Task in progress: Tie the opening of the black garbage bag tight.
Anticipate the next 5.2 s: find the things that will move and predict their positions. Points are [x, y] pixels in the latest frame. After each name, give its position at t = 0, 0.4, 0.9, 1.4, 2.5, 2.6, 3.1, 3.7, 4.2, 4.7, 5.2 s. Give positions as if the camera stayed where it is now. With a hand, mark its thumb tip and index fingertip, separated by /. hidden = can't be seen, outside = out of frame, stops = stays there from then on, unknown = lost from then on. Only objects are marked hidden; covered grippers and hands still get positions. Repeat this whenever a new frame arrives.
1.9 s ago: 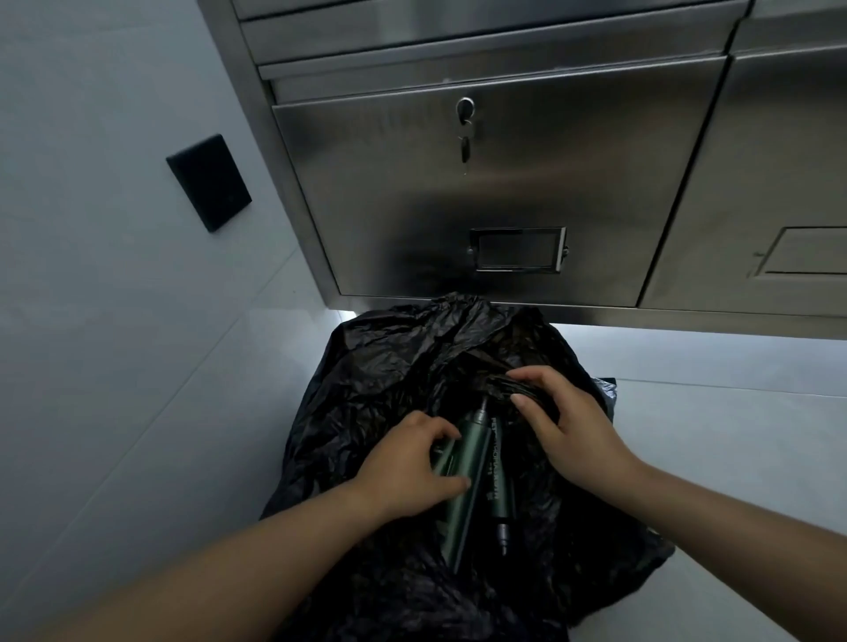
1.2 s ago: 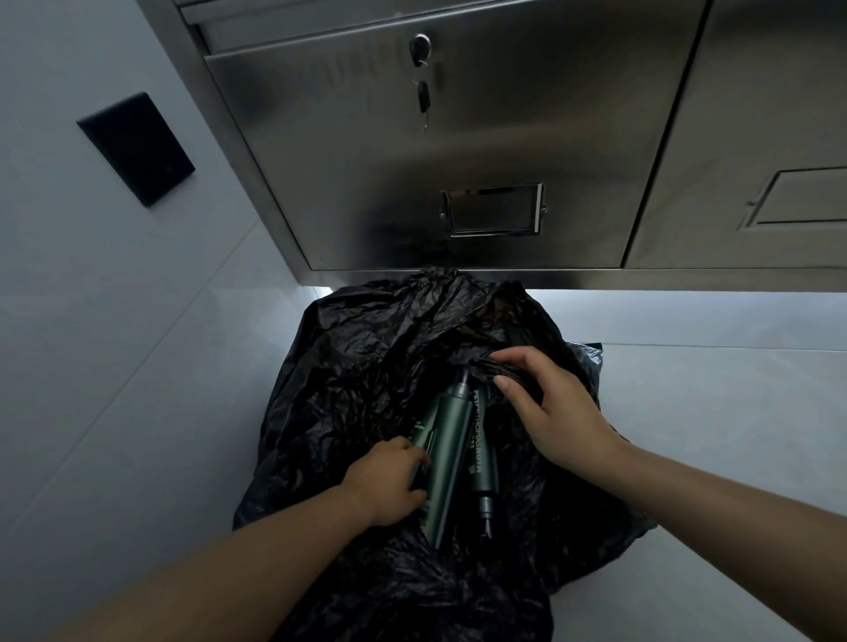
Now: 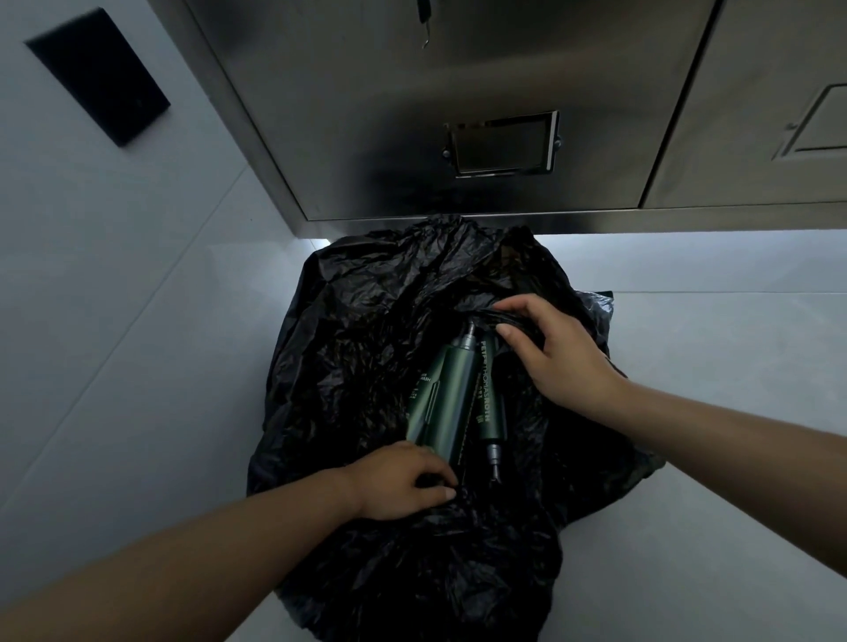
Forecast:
black garbage bag: [434, 417] [432, 426] [436, 406] [439, 383] [437, 394] [437, 397] [438, 399] [435, 395] [433, 384] [436, 388] [435, 392]
left hand: [455, 490]/[460, 481] [459, 534]/[466, 493] [432, 410]/[436, 407] [421, 301]/[425, 259] [452, 331]/[450, 327] [443, 326]/[448, 330] [432, 319]/[448, 319] [442, 315]/[438, 304] [421, 281]/[419, 275] [450, 315]/[449, 303] [450, 323]/[452, 296]
right hand: [498, 327]/[493, 307] [500, 325]/[495, 306] [503, 322]/[496, 303] [476, 309]/[467, 291] [449, 320]/[444, 326] [450, 324]/[446, 330] [459, 302]/[458, 312] [430, 369]/[440, 309] [466, 320]/[442, 251] [459, 328]/[444, 295] [460, 313]/[450, 318]

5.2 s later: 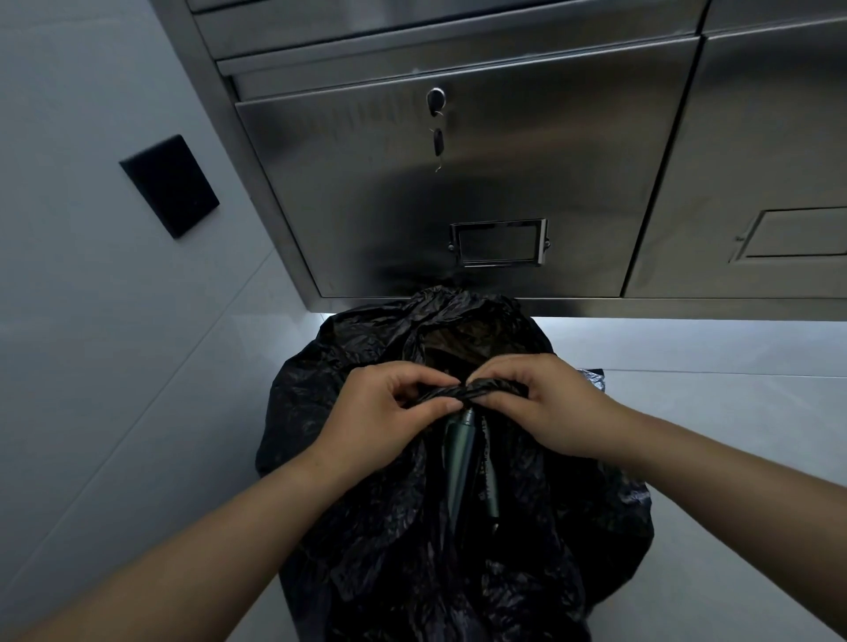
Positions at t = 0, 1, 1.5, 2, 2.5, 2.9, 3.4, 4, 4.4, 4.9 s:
left hand: [461, 404]/[463, 380] [456, 380]/[463, 376] [469, 397]/[475, 362] [456, 388]/[462, 377] [459, 388]/[465, 379] [464, 405]/[469, 390] [451, 374]/[443, 367] [400, 350]/[417, 339] [470, 374]/[480, 359] [458, 384]/[456, 387]
right hand: [470, 395]/[461, 400] [474, 378]/[473, 365] [475, 374]/[471, 369] [467, 382]/[464, 376] [459, 395]/[455, 383] [475, 384]/[480, 382] [483, 365]/[485, 366] [496, 327]/[500, 335] [472, 350]/[480, 357] [501, 348]/[504, 355]

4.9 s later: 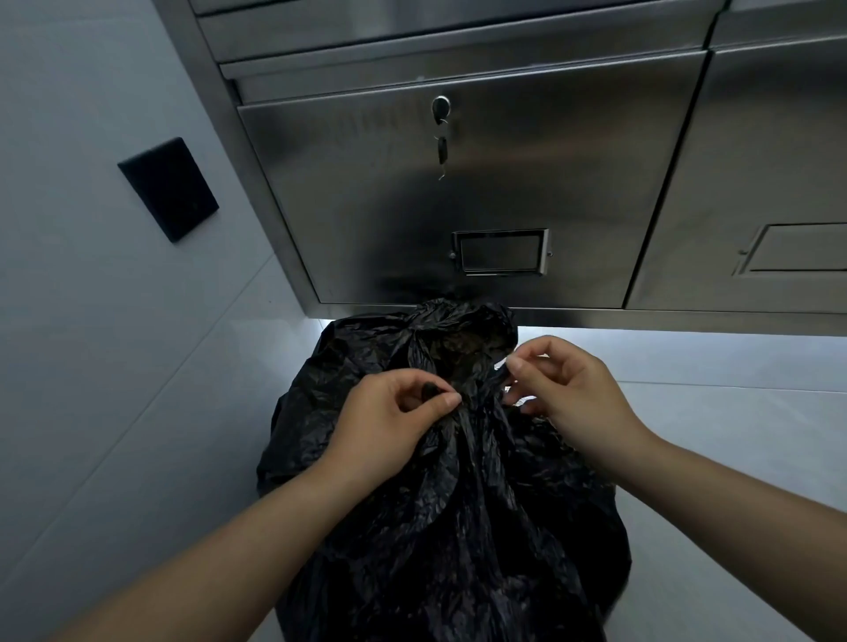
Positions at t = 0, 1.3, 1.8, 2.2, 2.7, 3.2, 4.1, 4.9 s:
black garbage bag: [445, 482] [442, 482] [446, 482] [443, 484] [445, 483] [452, 475] [457, 469] [459, 488]
left hand: [460, 396]/[458, 400] [456, 406]/[449, 407] [447, 416]/[446, 394] [444, 414]/[452, 400] [439, 384]/[446, 377] [379, 351]/[384, 351] [398, 314]/[431, 329] [435, 392]/[422, 426]
right hand: [505, 361]/[508, 367] [462, 421]/[472, 418] [480, 395]/[478, 389] [484, 393]/[485, 388] [482, 394]/[485, 395] [519, 371]/[519, 382] [500, 335]/[505, 348] [492, 389]/[494, 416]

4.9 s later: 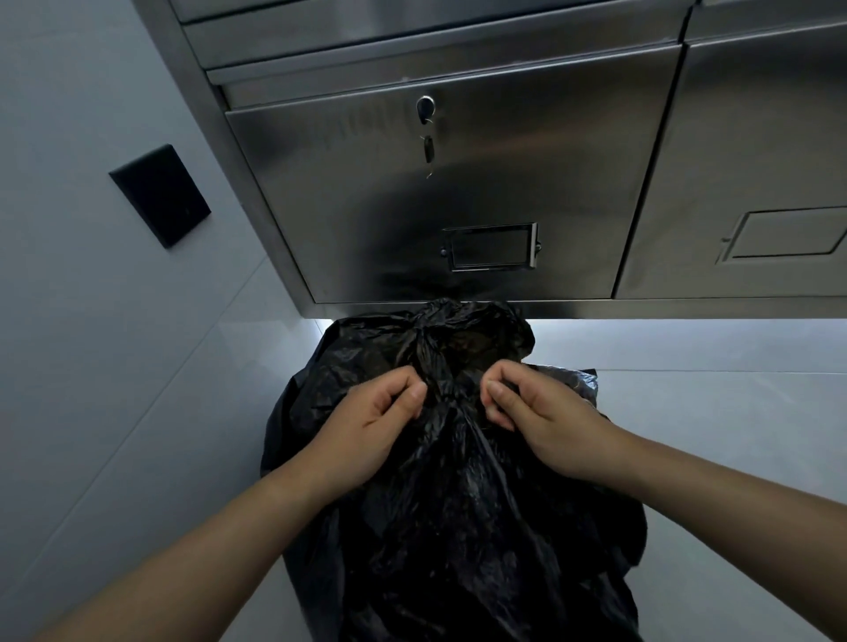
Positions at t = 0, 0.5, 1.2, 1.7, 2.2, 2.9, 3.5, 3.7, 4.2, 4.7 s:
black garbage bag: [453, 477] [452, 458] [446, 481] [430, 462] [435, 454] [435, 456] [438, 465] [441, 451] [437, 448] [438, 444]
left hand: [427, 385]/[415, 418] [435, 332]/[437, 365] [392, 387]/[375, 416] [411, 366]/[400, 404] [379, 379]/[368, 406] [364, 392]/[357, 404] [365, 400]/[356, 409] [355, 362]/[351, 369] [391, 353]/[380, 381] [340, 363]/[325, 392]
right hand: [482, 380]/[484, 406] [500, 327]/[476, 339] [517, 368]/[511, 392] [489, 367]/[485, 395] [553, 360]/[555, 377] [579, 399]/[578, 386] [594, 469]/[605, 424] [576, 385]/[586, 371] [522, 327]/[564, 338] [576, 352]/[632, 354]

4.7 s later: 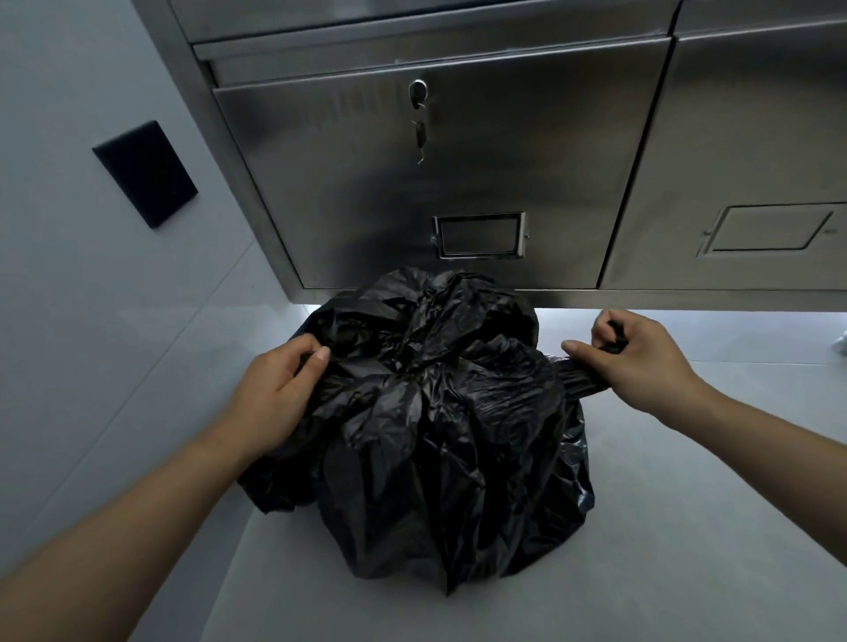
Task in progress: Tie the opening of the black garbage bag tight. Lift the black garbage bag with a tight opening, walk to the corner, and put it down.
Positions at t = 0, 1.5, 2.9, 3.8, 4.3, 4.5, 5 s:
black garbage bag: [426, 426] [407, 432] [406, 451] [406, 449] [421, 432] [428, 387] hidden
left hand: [330, 347]/[315, 375] [393, 417]/[377, 373] [379, 425]/[363, 376] [401, 431]/[404, 415] [376, 435]/[388, 411] [383, 467]/[396, 406] unknown
right hand: [561, 339]/[613, 342] [431, 345]/[429, 321] [380, 479]/[369, 386] [384, 458]/[391, 379] [428, 451]/[430, 405] [447, 442]/[456, 384] unknown

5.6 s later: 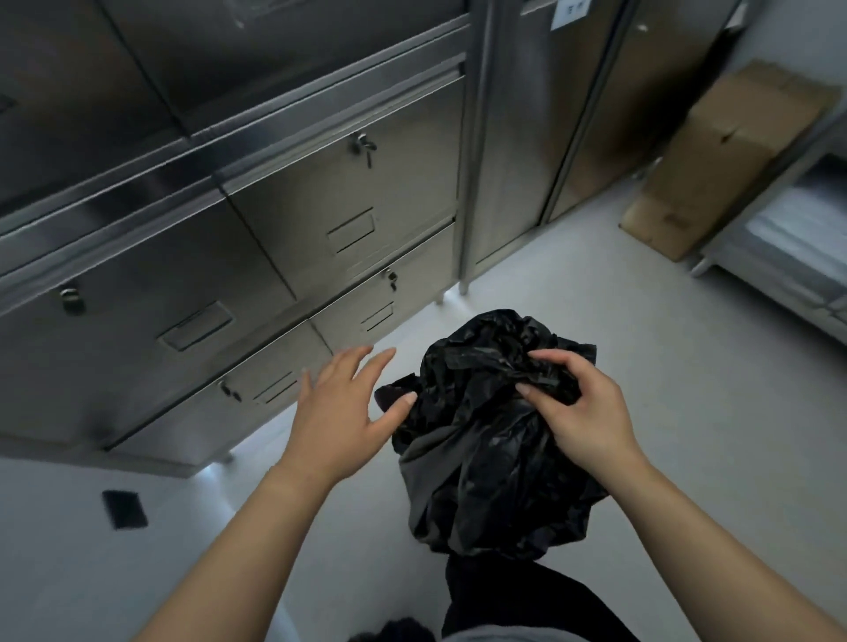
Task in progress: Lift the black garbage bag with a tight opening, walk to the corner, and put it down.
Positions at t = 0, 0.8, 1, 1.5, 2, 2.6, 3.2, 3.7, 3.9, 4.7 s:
black garbage bag: [492, 437] [710, 224] [727, 171] [777, 70] outside outside outside outside outside outside
left hand: [411, 390]/[394, 346] [604, 209]/[586, 191] [632, 153]/[618, 143] [709, 55]/[706, 53] outside outside outside outside outside outside
right hand: [515, 386]/[526, 358] [718, 187]/[747, 155] [751, 116]/[779, 84] outside outside outside outside outside outside outside

